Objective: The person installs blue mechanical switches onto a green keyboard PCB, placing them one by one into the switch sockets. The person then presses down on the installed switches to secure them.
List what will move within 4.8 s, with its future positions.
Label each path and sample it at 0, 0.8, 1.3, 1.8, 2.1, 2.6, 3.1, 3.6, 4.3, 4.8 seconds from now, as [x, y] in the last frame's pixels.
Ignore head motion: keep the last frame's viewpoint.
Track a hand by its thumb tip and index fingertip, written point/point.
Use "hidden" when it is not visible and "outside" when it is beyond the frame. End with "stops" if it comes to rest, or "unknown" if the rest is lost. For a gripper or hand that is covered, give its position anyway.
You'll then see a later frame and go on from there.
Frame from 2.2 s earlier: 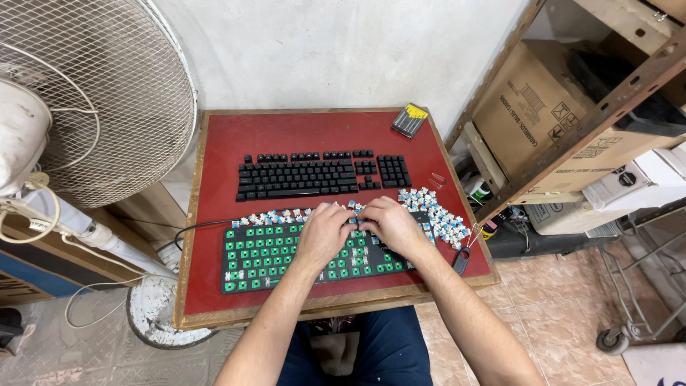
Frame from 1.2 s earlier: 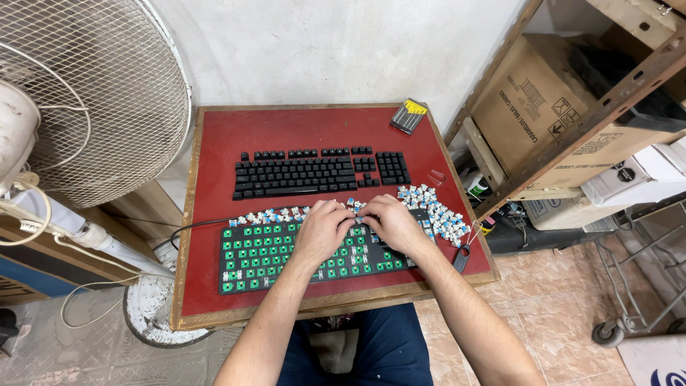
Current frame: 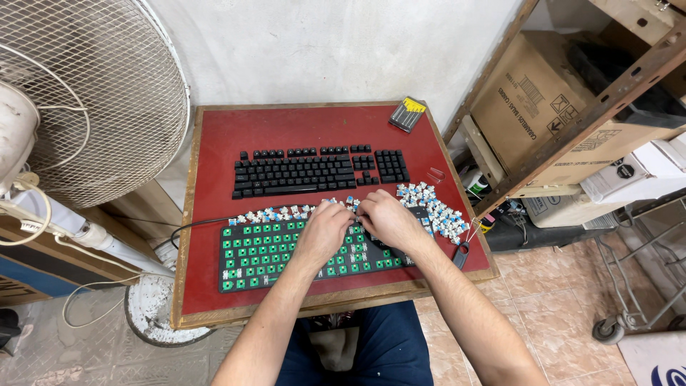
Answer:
blue and white keyboard switch: hidden hidden hidden hidden hidden hidden hidden hidden [363, 198] [344, 213]
left hand: [351, 220]/[353, 219] [352, 221]/[352, 220] [353, 222]/[350, 216] [351, 221]/[351, 218] [351, 220]/[350, 219] [350, 213]/[349, 209] [349, 200]/[353, 195] [353, 199]/[352, 197] [339, 218]/[341, 215] [334, 218]/[339, 213]
right hand: [364, 219]/[364, 217] [361, 218]/[363, 216] [362, 220]/[365, 217] [361, 221]/[365, 219] [371, 222]/[366, 224] [373, 207]/[365, 201] [367, 205]/[366, 196] [366, 208]/[365, 202] [365, 199]/[364, 195] [349, 223]/[346, 211]

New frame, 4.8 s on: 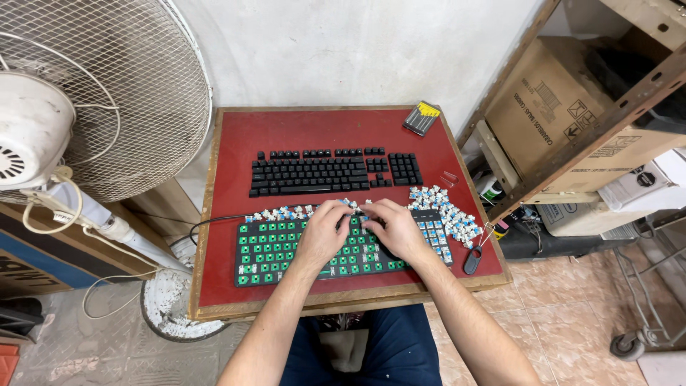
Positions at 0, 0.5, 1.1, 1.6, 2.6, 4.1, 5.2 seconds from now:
blue and white keyboard switch: hidden hidden hidden hidden [375, 203] [362, 207] [333, 213]
left hand: [349, 217]/[353, 212] [346, 225]/[351, 214] [346, 223]/[349, 218] [344, 223]/[346, 219] [345, 224]/[346, 218] [326, 221]/[332, 210] [321, 220]/[327, 207]
right hand: [363, 223]/[360, 210] [357, 223]/[355, 213] [359, 220]/[355, 218] [359, 221]/[356, 218] [382, 200]/[373, 195] [364, 210]/[362, 203] [340, 220]/[335, 211]

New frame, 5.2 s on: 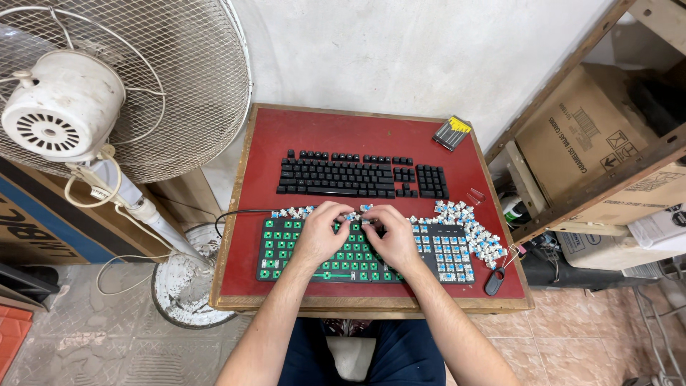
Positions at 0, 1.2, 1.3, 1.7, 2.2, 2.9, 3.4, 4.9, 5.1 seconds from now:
blue and white keyboard switch: [359, 218] [355, 226] [354, 226] [354, 227] [355, 226] [354, 227] [371, 227] stops
left hand: [347, 224]/[354, 211] [348, 229]/[351, 222] [347, 228]/[351, 223] [347, 227]/[350, 223] [349, 229]/[351, 223] [341, 231]/[346, 228] [348, 226]/[347, 223] [343, 222]/[351, 214] [332, 226]/[338, 217]
right hand: [365, 225]/[362, 216] [360, 227]/[356, 224] [360, 227]/[356, 223] [361, 228]/[359, 224] [362, 229]/[358, 226] [369, 232]/[360, 230] [390, 215]/[381, 206] [379, 216]/[374, 210] [379, 216]/[374, 210]

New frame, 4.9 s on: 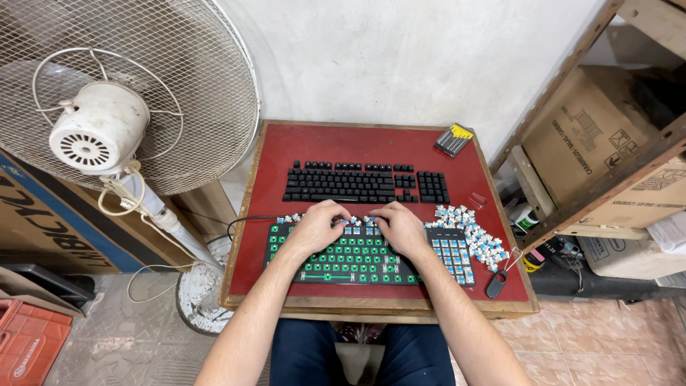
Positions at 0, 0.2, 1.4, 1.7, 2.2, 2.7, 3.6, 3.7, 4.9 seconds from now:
blue and white keyboard switch: [368, 219] [370, 219] [337, 227] stops
left hand: [341, 225]/[348, 218] [331, 230]/[337, 221] [326, 231]/[332, 227] [328, 231]/[334, 228] [328, 232]/[334, 223] [330, 235]/[335, 222] [331, 234]/[334, 227] [330, 233]/[334, 226] [332, 230]/[330, 232]
right hand: [377, 220]/[372, 215] [377, 220]/[373, 214] [343, 229]/[340, 225] stops

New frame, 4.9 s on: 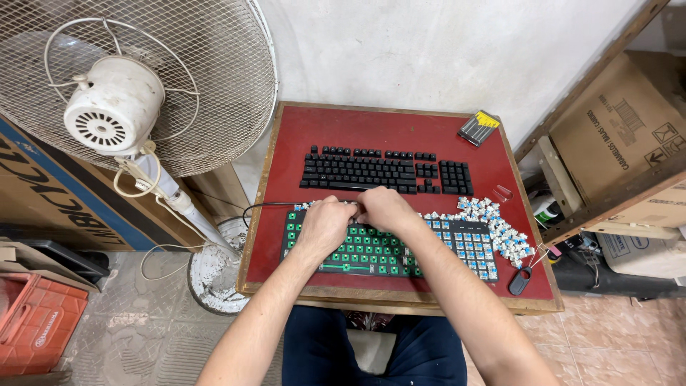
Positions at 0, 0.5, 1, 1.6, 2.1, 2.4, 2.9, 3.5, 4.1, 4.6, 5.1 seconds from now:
blue and white keyboard switch: [353, 221] [367, 222] [367, 222] hidden hidden hidden hidden hidden hidden hidden hidden
left hand: [352, 221]/[349, 222] [354, 204]/[352, 204] [353, 207]/[351, 204] [328, 216]/[336, 210] [327, 222]/[332, 212] [328, 223]/[332, 216] [328, 223]/[329, 214] [327, 221]/[329, 216] [327, 220]/[328, 219] [332, 220]/[328, 223] [331, 206]/[334, 202]
right hand: [359, 221]/[362, 217] [381, 207]/[382, 205] [366, 210]/[369, 208] [347, 215]/[341, 206] [344, 220]/[339, 214] [341, 223]/[337, 221] [343, 221]/[339, 214] [342, 221]/[340, 217] [343, 223]/[340, 220] [362, 208]/[358, 204] [357, 211]/[354, 205]

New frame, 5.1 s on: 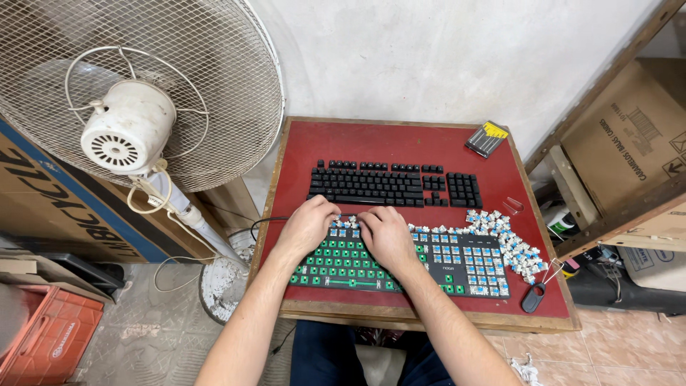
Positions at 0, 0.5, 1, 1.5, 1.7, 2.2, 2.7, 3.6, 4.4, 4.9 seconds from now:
blue and white keyboard switch: [336, 216] [343, 216] [340, 213] [316, 228] [316, 230] [316, 231] [319, 231] hidden hidden hidden
left hand: [335, 218]/[338, 214] [342, 217]/[340, 218] [335, 213]/[336, 213] [312, 233]/[313, 227] [313, 233]/[314, 228] [313, 232]/[313, 229] [318, 233]/[315, 229] [319, 230]/[311, 234] [326, 238]/[328, 231] [339, 239]/[344, 228]
right hand: [361, 222]/[359, 217] [354, 221]/[355, 223] [353, 219]/[347, 210] [324, 230]/[321, 225] [324, 232]/[321, 229] [323, 231]/[319, 227] [324, 234]/[324, 229] [325, 236]/[324, 233] [345, 243]/[338, 232] [360, 244]/[356, 234]

